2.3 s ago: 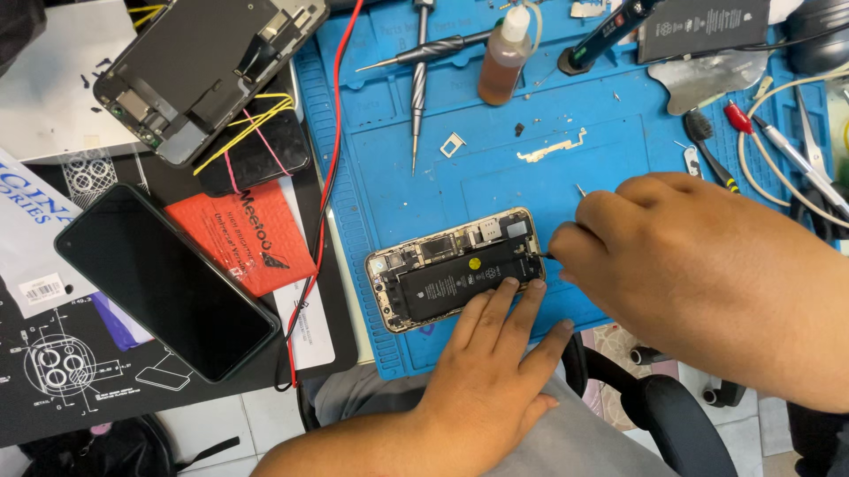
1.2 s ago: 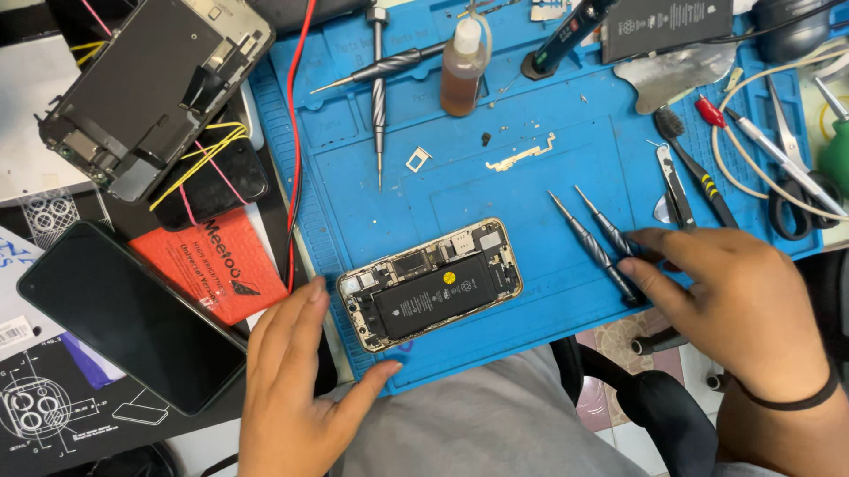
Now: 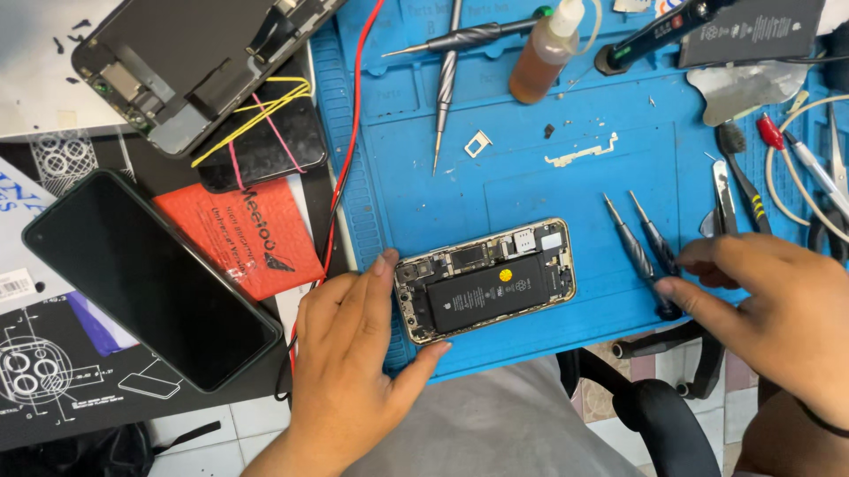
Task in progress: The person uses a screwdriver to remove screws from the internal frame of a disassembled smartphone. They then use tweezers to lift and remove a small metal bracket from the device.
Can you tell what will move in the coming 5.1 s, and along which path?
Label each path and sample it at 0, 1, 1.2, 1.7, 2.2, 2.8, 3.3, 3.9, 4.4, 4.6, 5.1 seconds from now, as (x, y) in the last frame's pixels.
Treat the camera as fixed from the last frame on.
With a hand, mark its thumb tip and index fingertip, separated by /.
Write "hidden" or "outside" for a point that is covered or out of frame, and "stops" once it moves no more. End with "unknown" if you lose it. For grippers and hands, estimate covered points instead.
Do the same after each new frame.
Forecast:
grey spiral screwdriver with black cap: (639, 256) (639, 256) (639, 256) (645, 243) (548, 236) (539, 267) (550, 329) (556, 348) (557, 351) (560, 351) (686, 311)
grey spiral screwdriver with blue cap: (658, 241) (692, 246) (700, 231) (685, 230) stops
left hand: (442, 347)/(379, 255) (305, 327)/(268, 302) (353, 328)/(320, 321) (371, 329)/(347, 320) (389, 330)/(359, 328) (417, 342)/(336, 295) (456, 368)/(355, 279) (465, 375)/(330, 293) (465, 371)/(350, 301) (466, 369)/(360, 287) (460, 356)/(320, 248)
right hand: (664, 287)/(685, 254) (707, 266)/(717, 250) (730, 256)/(735, 246) (649, 294)/(675, 263) (592, 265)/(586, 226) (575, 289)/(579, 251) (588, 349)/(589, 314) (595, 361)/(594, 332) (604, 361)/(599, 328) (594, 368)/(600, 342) (736, 343)/(733, 309)

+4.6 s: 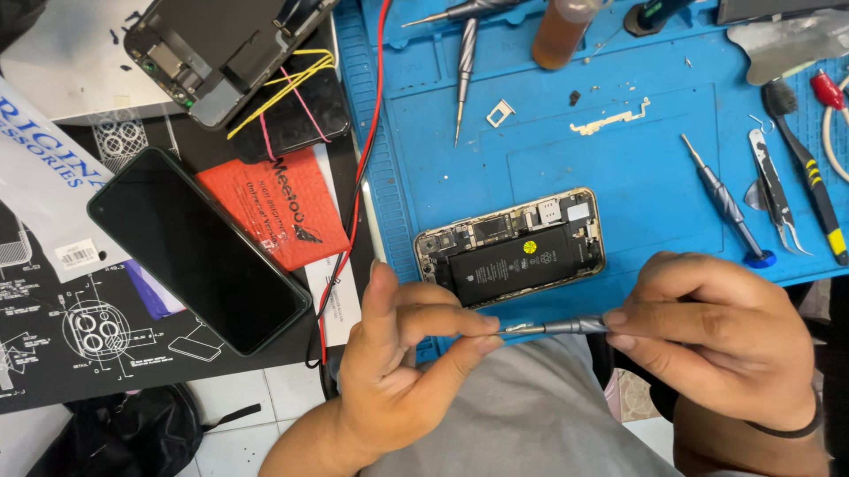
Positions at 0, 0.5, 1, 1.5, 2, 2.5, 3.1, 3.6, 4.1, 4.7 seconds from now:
grey spiral screwdriver with black cap: (584, 326) (724, 290) (679, 293) (668, 289) (636, 284) (645, 289) (648, 285) (646, 287) (767, 269) (729, 217)
opened smartphone with exposed battery: (509, 249) (509, 249) (501, 259) (507, 260) (505, 260) (507, 261) (508, 258) (510, 259) (523, 262) (518, 265)
left hand: (486, 341)/(378, 252) (481, 330)/(341, 218) (477, 322)/(385, 231) (482, 320)/(395, 225) (481, 317)/(396, 228) (482, 317)/(405, 231) (481, 314)/(408, 229) (482, 315)/(411, 227) (484, 326)/(400, 248) (459, 351)/(358, 271)
right hand: (620, 343)/(625, 315) (781, 322)/(777, 286) (726, 329)/(707, 297) (712, 330)/(704, 292) (686, 331)/(684, 295) (669, 339)/(688, 303) (674, 336)/(707, 310) (709, 348)/(687, 293) (805, 310)/(825, 275) (749, 243)/(795, 208)

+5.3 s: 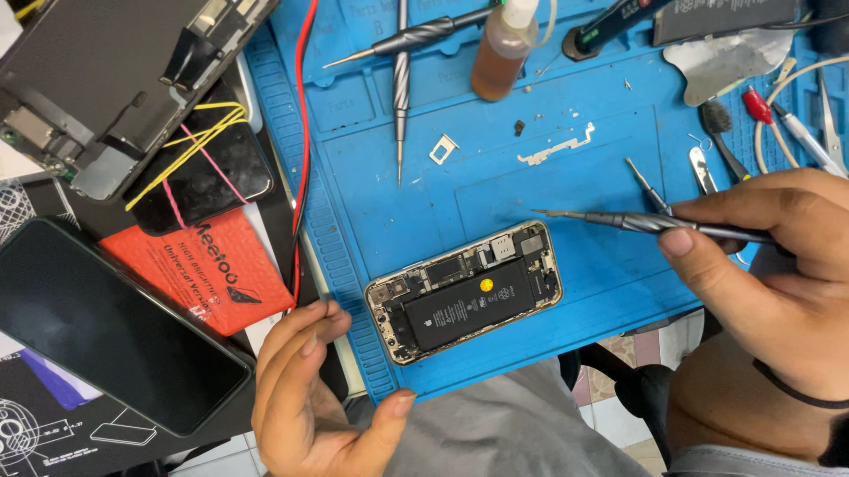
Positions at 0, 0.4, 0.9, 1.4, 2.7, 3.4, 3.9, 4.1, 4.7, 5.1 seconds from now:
grey spiral screwdriver with black cap: (643, 223) (580, 228) (481, 226) (559, 258) (563, 353) (553, 353) (610, 270) (585, 271) (559, 268) (532, 268)
left hand: (409, 388)/(312, 333) (327, 365)/(280, 361) (350, 361)/(325, 360) (394, 368)/(298, 374) (466, 401)/(349, 351) (466, 401)/(345, 355) (430, 375)/(309, 297) (431, 369)/(313, 286) (424, 360)/(318, 288) (424, 357)/(319, 286)
right hand: (664, 242)/(698, 215) (601, 249)/(629, 218) (501, 237)/(512, 215) (586, 258)/(592, 230) (603, 351)/(600, 329) (583, 348)/(575, 328) (639, 303)/(651, 262) (617, 294)/(627, 259) (586, 288)/(589, 261) (562, 320)/(574, 275)

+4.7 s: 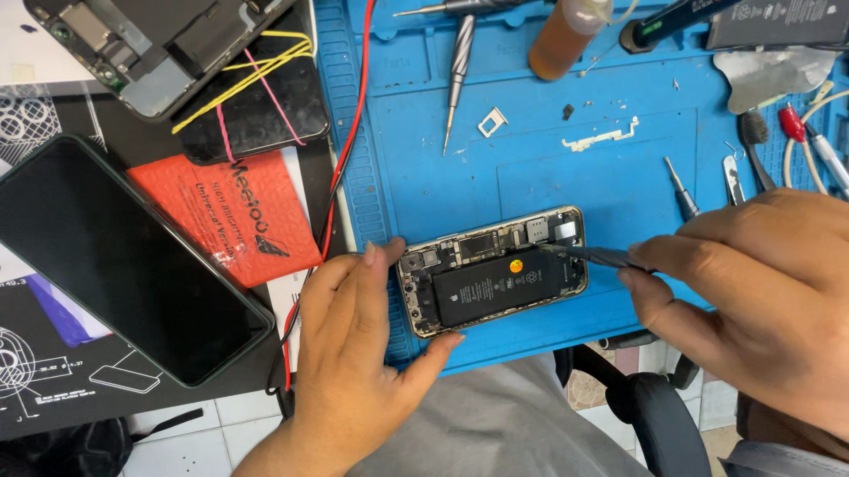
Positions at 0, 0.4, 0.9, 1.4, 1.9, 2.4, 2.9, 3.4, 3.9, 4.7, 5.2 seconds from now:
grey spiral screwdriver with black cap: (608, 257) (579, 254) (562, 246) (617, 226) (500, 202) (606, 313) (600, 352) (598, 353) (593, 348) (587, 347) (579, 360)
left hand: (452, 337)/(371, 242) (453, 334)/(371, 242) (451, 335)/(372, 238) (451, 337)/(381, 244) (462, 342)/(363, 241) (474, 376)/(387, 268) (511, 395)/(456, 280) (512, 389)/(447, 281) (507, 374)/(414, 270) (507, 387)/(406, 283) (510, 397)/(429, 280)
right hand: (631, 280)/(643, 252) (605, 310)/(624, 265) (628, 301)/(612, 244) (633, 265)/(642, 216) (524, 214)/(537, 190) (647, 319)/(656, 282) (644, 367)/(645, 333) (630, 361)/(645, 331) (620, 357)/(640, 327) (618, 352)/(634, 326) (614, 366)/(623, 338)

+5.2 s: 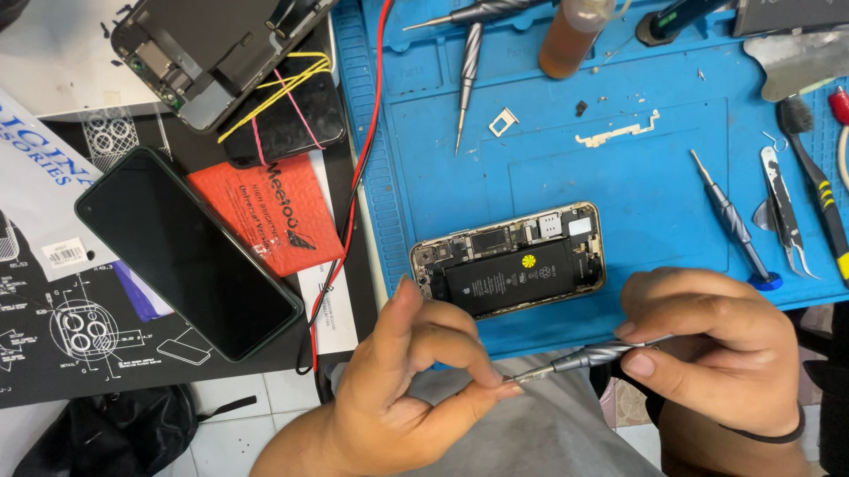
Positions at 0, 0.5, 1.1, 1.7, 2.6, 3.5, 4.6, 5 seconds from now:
grey spiral screwdriver with black cap: (592, 356) (591, 361) (591, 352) (591, 351) (593, 349) (588, 365) (606, 218) (584, 220)
left hand: (511, 387)/(411, 268) (507, 378)/(465, 307) (497, 364)/(402, 278) (506, 369)/(437, 274) (503, 374)/(409, 273) (516, 403)/(449, 289) (460, 332)/(369, 231) (462, 332)/(373, 231)
right hand: (629, 364)/(638, 335) (623, 367)/(622, 336) (637, 365)/(637, 326) (628, 354)/(632, 322) (632, 353)/(635, 319) (611, 365)/(607, 338) (631, 241)/(641, 207) (603, 243)/(627, 222)

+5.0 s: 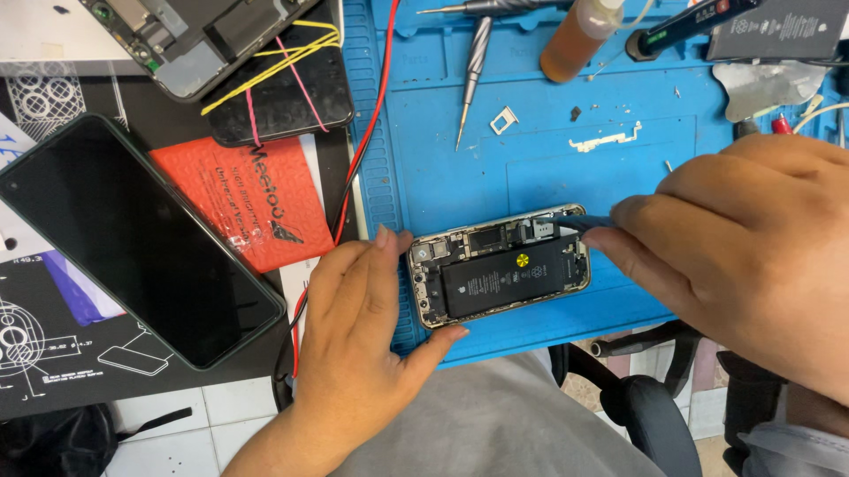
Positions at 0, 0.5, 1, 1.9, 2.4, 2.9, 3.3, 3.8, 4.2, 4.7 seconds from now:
grey spiral screwdriver with black cap: (590, 223) (586, 213) (577, 218) (603, 234) (674, 205) (641, 137) (612, 127) (645, 284) (615, 326) (604, 361)
small SIM card tray: (503, 121) (503, 121) (503, 121) hidden hidden (514, 102) (505, 107) stops
left hand: (458, 334)/(383, 224) (459, 331)/(394, 231) (457, 334)/(389, 230) (500, 125)/outside (503, 140)/(623, 14) (496, 103)/outside (507, 165)/outside (530, 330)/(437, 161) (523, 342)/(442, 197) (543, 389)/(455, 245)
right hand: (607, 246)/(634, 226) (605, 241)/(644, 217) (607, 244)/(641, 226) (626, 278)/(641, 245) (674, 229)/(722, 193) (638, 159)/(686, 130) (622, 144)/(661, 118) (678, 299)/(701, 266) (639, 346)/(658, 312) (636, 373)/(634, 350)

